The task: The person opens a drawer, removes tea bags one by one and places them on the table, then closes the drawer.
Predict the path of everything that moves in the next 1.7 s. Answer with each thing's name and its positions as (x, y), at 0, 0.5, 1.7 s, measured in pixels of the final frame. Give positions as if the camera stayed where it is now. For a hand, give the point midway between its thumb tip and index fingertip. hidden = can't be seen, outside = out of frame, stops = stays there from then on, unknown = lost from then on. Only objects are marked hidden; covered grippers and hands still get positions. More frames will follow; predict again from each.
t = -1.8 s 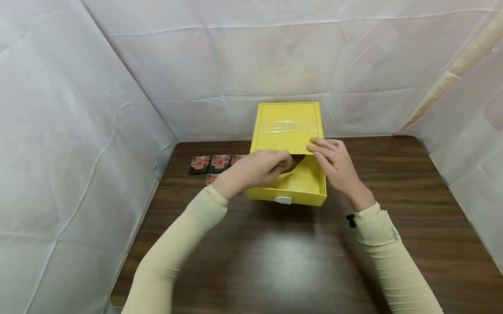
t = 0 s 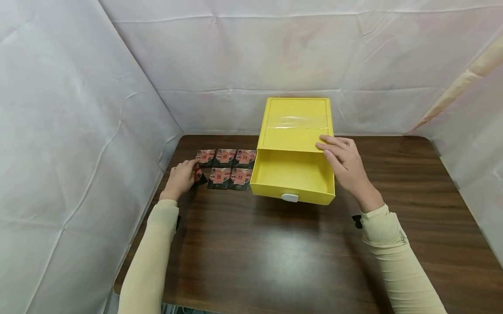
left hand: (193, 166) (200, 175) (217, 171)

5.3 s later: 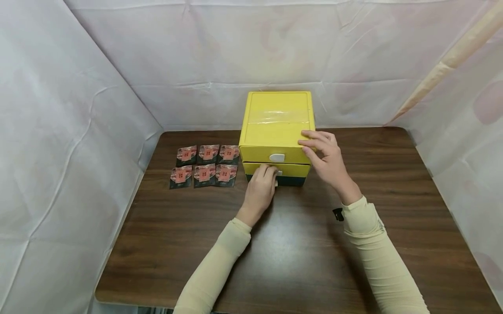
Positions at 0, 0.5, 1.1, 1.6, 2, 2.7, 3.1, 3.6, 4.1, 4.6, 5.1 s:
yellow drawer with white handle: (277, 170) (277, 176) (278, 184) (279, 188) stops
green and black tea bag: hidden hidden hidden (280, 169) (280, 169) (280, 169) (286, 171) (285, 177) (285, 179) (280, 186) (216, 188)
left hand: (276, 172) (277, 184) (278, 198) (281, 208) (281, 217) (278, 186) (284, 178) (278, 177) (282, 180) (274, 186) (210, 191)

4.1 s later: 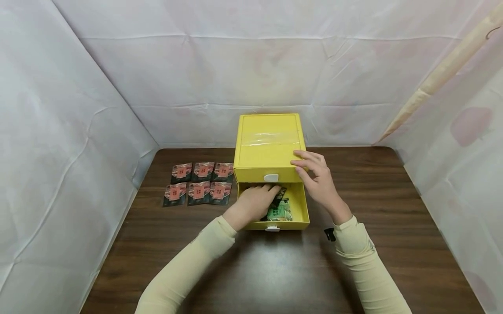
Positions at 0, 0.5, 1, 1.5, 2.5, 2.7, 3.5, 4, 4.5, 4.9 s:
green and black tea bag: (278, 195) (273, 202) (210, 204) (217, 211) (215, 217) (217, 216) hidden hidden (214, 211) (214, 211)
left hand: (275, 196) (268, 203) (204, 207) (213, 215) (219, 225) (220, 225) (242, 215) (255, 203) (256, 204) (262, 200)

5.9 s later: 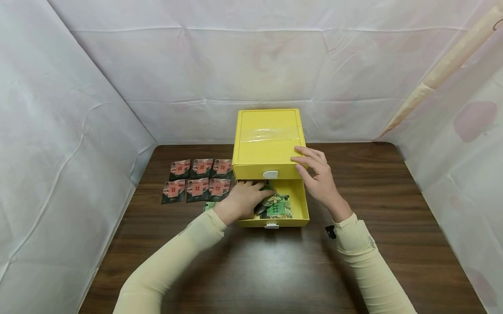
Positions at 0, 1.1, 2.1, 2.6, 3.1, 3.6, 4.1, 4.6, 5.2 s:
green and black tea bag: (267, 201) (235, 188) (188, 208) (193, 215) (191, 214) stops
left hand: (265, 203) (225, 190) (184, 210) (190, 222) (193, 222) (208, 210) (248, 207) (273, 215) (273, 211)

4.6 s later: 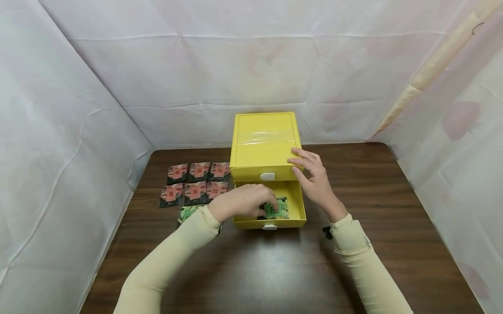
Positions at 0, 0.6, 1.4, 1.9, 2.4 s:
green and black tea bag: (273, 208) (277, 208) (278, 202) (265, 199) (229, 190)
left hand: (271, 216) (271, 212) (276, 201) (262, 198) (223, 191)

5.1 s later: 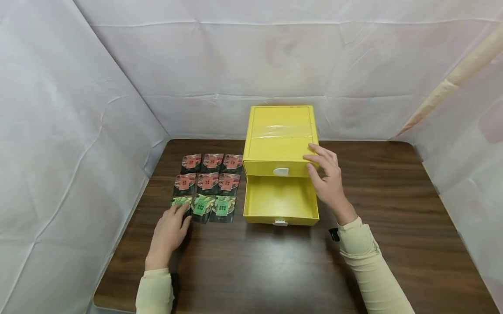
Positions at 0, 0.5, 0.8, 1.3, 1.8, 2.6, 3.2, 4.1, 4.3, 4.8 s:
yellow drawer with white handle: (281, 202) (281, 202) (281, 202) (280, 201) (280, 198) (280, 183) stops
left hand: (187, 211) (232, 234) (267, 237) (281, 226) (281, 218) (279, 184) (277, 183) (280, 195) stops

